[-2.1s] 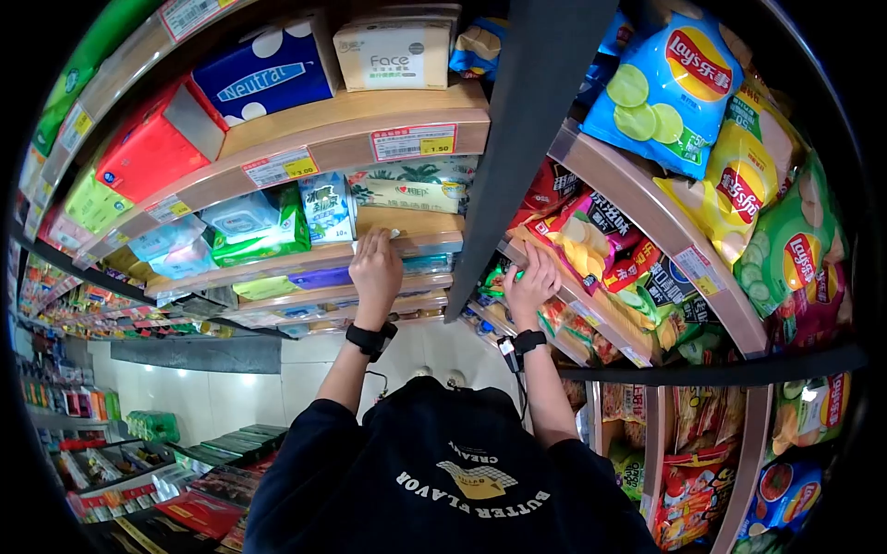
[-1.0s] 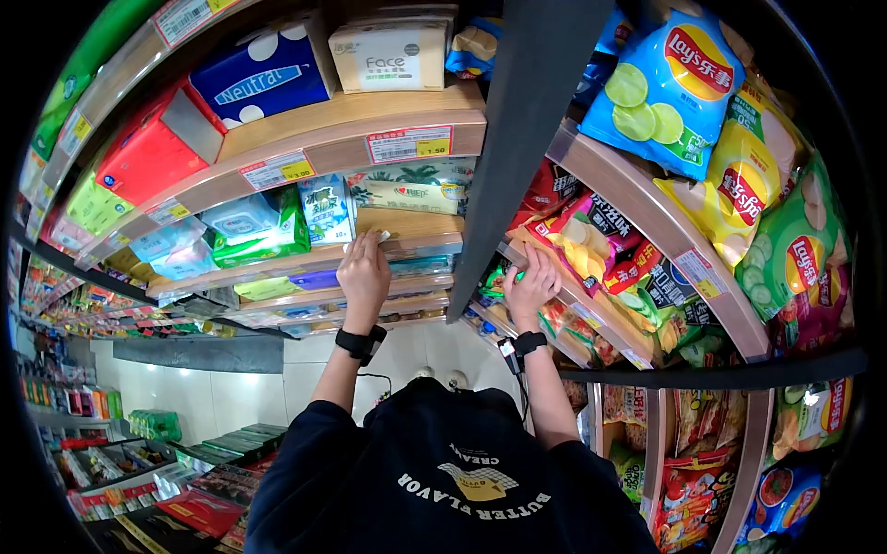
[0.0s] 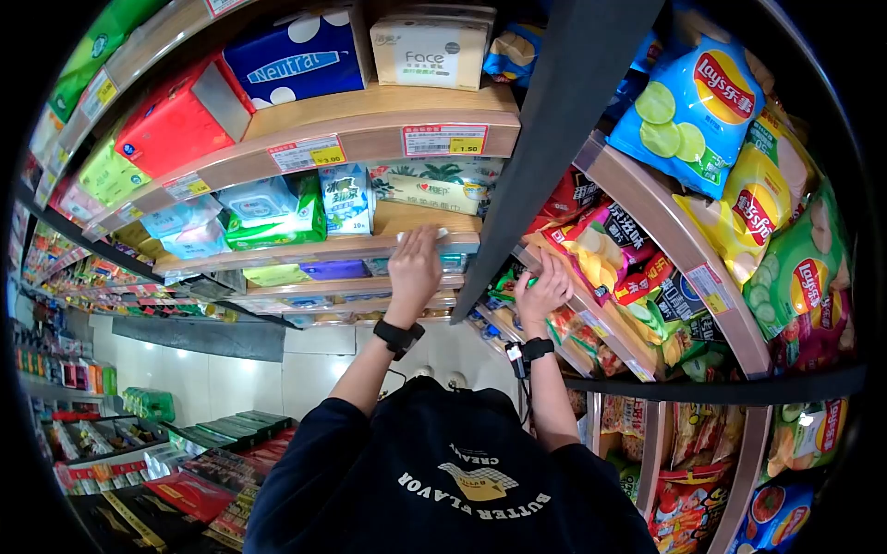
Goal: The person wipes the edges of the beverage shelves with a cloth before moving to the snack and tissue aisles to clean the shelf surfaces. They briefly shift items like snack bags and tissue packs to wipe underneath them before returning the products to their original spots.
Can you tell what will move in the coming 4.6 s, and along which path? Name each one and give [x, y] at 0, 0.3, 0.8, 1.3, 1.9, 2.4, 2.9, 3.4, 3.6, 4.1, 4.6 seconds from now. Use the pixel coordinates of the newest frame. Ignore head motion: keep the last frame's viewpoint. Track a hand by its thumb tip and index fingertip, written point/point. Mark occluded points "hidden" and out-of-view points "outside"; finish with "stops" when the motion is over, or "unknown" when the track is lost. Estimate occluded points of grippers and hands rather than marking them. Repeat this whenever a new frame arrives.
white cleaning wipe: [421, 234] [385, 234] [456, 234] [395, 234] [453, 233] [411, 234] [400, 233] [455, 233] [455, 234] [396, 233] [400, 235]
left hand: [429, 247]/[432, 230] [391, 243]/[394, 229] [470, 244]/[469, 228] [400, 243]/[404, 227] [464, 241]/[462, 227] [416, 243]/[419, 228] [411, 242]/[411, 227] [469, 241]/[469, 227] [467, 245]/[466, 229] [404, 244]/[407, 228] [409, 240]/[414, 228]

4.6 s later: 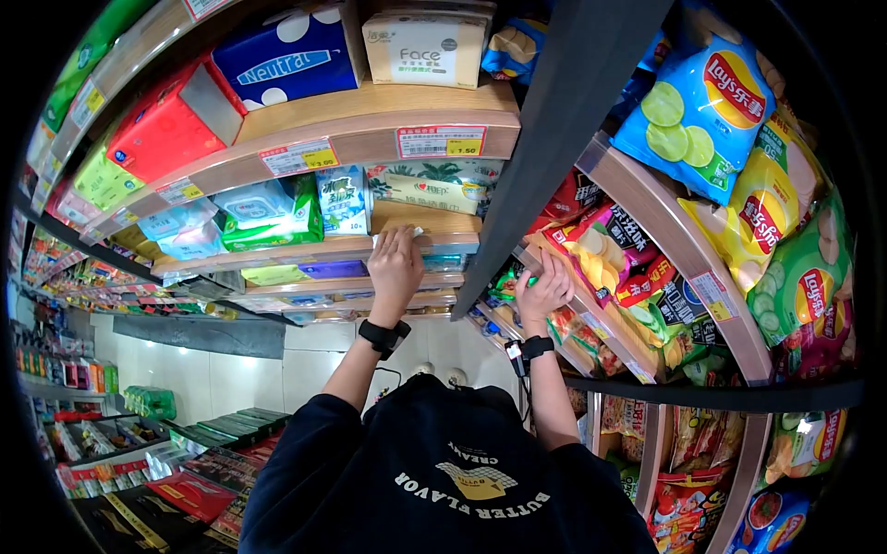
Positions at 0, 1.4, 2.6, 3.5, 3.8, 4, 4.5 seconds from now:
white cleaning wipe: [398, 235] [395, 235] [393, 234] [454, 235] [405, 234] [383, 236] [449, 235]
left hand: [407, 241]/[412, 229] [405, 243]/[407, 229] [399, 242]/[401, 231] [465, 243]/[468, 229] [411, 243]/[416, 229] [386, 242]/[391, 227] [461, 243]/[462, 230]

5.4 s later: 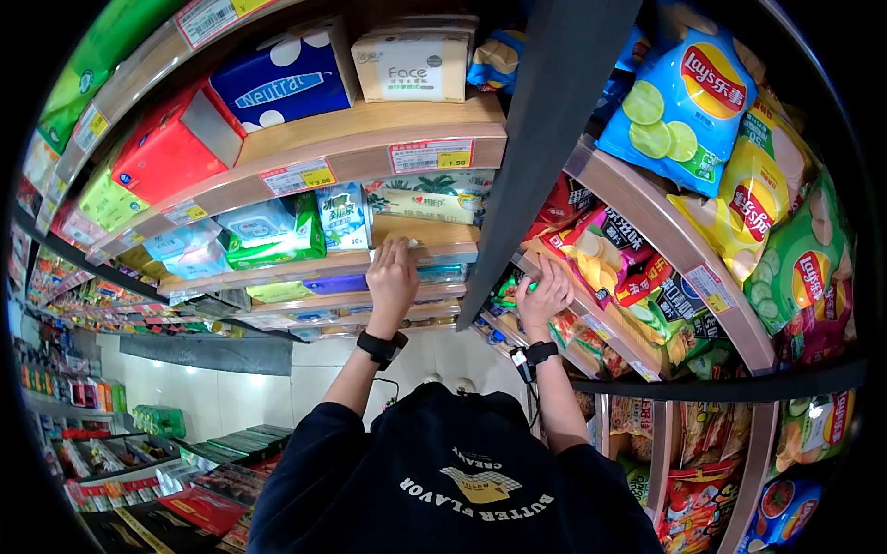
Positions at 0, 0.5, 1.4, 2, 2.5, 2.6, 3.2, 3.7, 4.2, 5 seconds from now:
white cleaning wipe: [395, 249] [456, 247] [399, 248] [450, 245] [381, 250] [384, 249] [451, 245] [405, 247] [413, 247] [428, 248]
left hand: [405, 256]/[405, 242] [475, 254]/[473, 240] [409, 256]/[410, 245] [472, 254]/[472, 239] [391, 257]/[393, 247] [395, 256]/[396, 245] [472, 252]/[472, 243] [411, 259]/[415, 243] [413, 257]/[418, 243] [420, 257]/[428, 244]

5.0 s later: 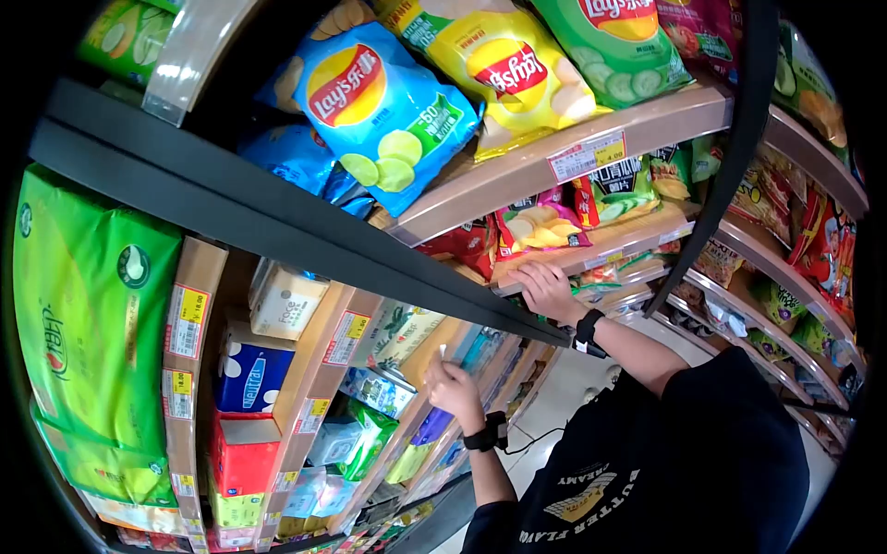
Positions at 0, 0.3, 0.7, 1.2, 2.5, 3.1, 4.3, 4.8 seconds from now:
white cleaning wipe: [441, 356] [430, 372] [455, 329] hidden [427, 375] [452, 340] [429, 380] hidden
left hand: [442, 366]/[438, 354] [430, 381]/[424, 372] [460, 330]/[454, 324] [435, 372]/[430, 366] [431, 380]/[425, 371] [464, 338]/[451, 328] [434, 388]/[425, 384] unknown

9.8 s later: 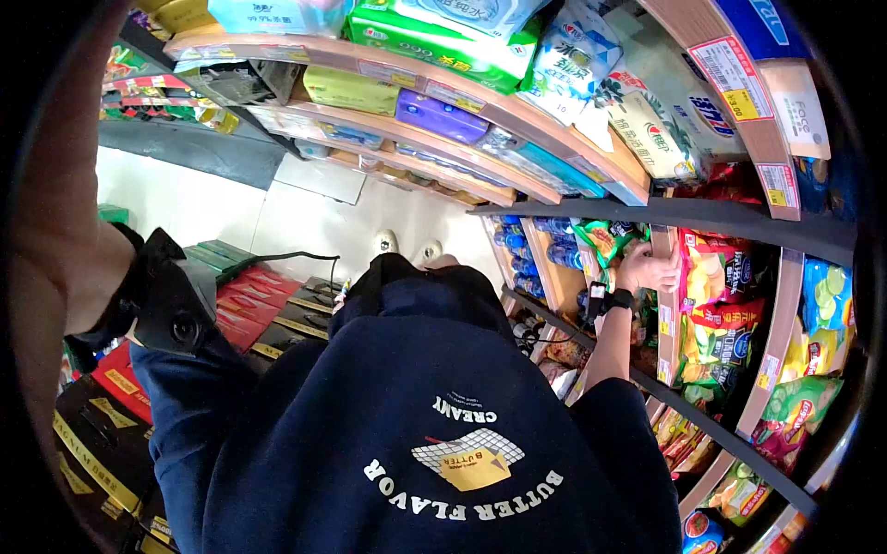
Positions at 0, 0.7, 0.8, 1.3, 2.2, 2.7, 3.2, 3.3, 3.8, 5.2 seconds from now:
white cleaning wipe: [593, 126] [593, 126] [593, 126] [593, 126] [644, 167] [648, 170] [609, 142] [603, 138] [599, 135] [615, 138]

